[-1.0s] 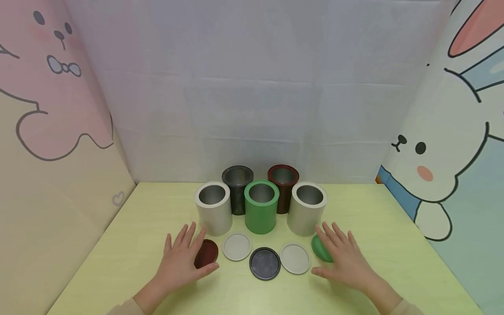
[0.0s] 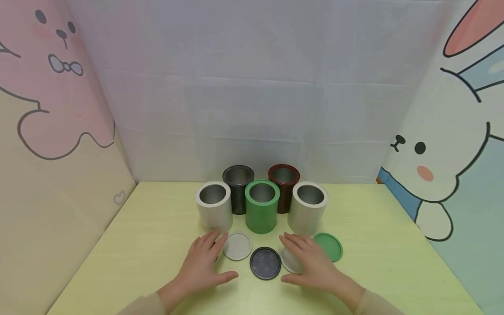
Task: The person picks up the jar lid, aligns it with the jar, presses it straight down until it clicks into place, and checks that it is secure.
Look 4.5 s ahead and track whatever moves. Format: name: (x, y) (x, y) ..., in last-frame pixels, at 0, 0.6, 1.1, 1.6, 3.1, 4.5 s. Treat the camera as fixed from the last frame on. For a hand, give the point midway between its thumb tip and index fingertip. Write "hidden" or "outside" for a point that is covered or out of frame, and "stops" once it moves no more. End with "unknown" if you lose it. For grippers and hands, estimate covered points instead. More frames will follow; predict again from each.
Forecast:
white round jar lid: (237, 247) (237, 247) (237, 247) (237, 247) (237, 247) (238, 230)
left hand: (230, 253) (233, 250) (235, 250) (233, 251) (229, 250) (230, 234)
right hand: (279, 257) (259, 253) (245, 254) (242, 252) (243, 248) (246, 233)

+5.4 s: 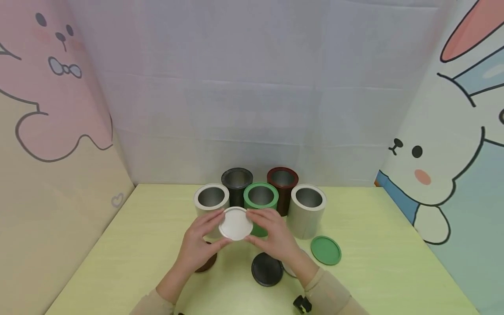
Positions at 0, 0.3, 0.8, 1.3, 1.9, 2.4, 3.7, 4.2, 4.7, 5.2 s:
white round jar lid: (235, 224) (235, 218) (227, 211) (219, 201) (212, 194) stops
left hand: (227, 229) (225, 223) (217, 214) (209, 204) (203, 196) (203, 195) (201, 198) (201, 205) stops
right hand: (244, 227) (243, 222) (235, 213) (227, 202) (221, 195) (219, 194) (219, 196) (217, 203) stops

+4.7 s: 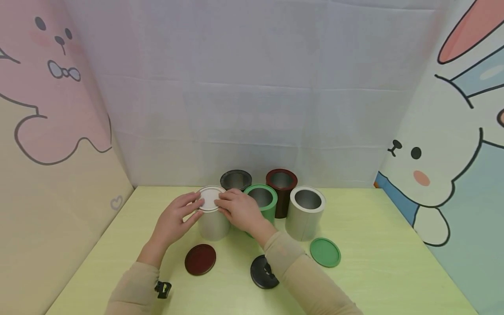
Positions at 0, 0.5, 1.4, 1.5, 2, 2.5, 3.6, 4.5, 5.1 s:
left hand: (202, 207) (201, 208) (200, 201) (200, 199) (202, 197) (202, 199) stops

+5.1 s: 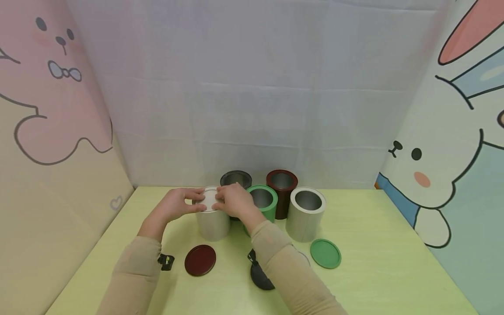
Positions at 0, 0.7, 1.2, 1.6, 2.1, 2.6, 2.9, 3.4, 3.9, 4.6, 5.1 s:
left hand: (204, 202) (203, 201) (204, 201) (203, 200) (200, 201) (203, 210) (207, 218) (223, 229) (250, 248) (268, 259) (278, 264)
right hand: (212, 203) (212, 203) (212, 201) (213, 202) (213, 202) (220, 212) (234, 220) (262, 232) (281, 242) (303, 254) (316, 256)

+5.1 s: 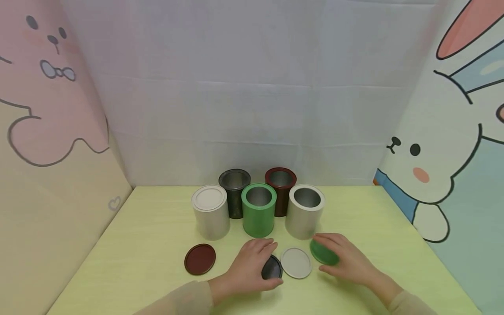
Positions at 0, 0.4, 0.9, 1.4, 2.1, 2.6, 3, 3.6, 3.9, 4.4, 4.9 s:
green round jar lid: (324, 251) (324, 251) (324, 251) (324, 251) (326, 250) (326, 251) (328, 248) (329, 245) (331, 243) (331, 239) (326, 235)
left hand: (278, 262) (289, 261) (308, 257) (321, 255) (320, 258) (319, 257) (321, 252) (321, 247) (322, 244) (322, 240) (316, 235)
right hand: (315, 253) (322, 252) (328, 249) (330, 248) (330, 250) (330, 252) (332, 249) (333, 247) (335, 245) (338, 241) (333, 236)

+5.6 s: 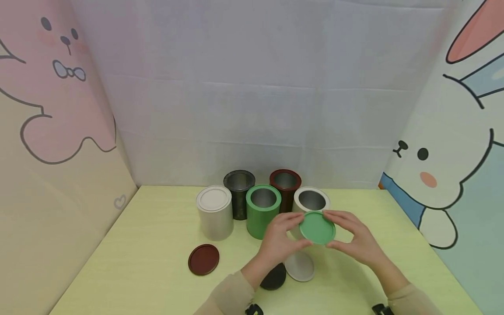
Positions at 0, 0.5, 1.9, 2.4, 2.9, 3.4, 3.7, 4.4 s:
green round jar lid: (317, 228) (302, 221) (269, 203) (263, 196) stops
left hand: (306, 229) (292, 223) (259, 204) (254, 197) stops
right hand: (324, 230) (310, 225) (275, 205) (269, 198) stops

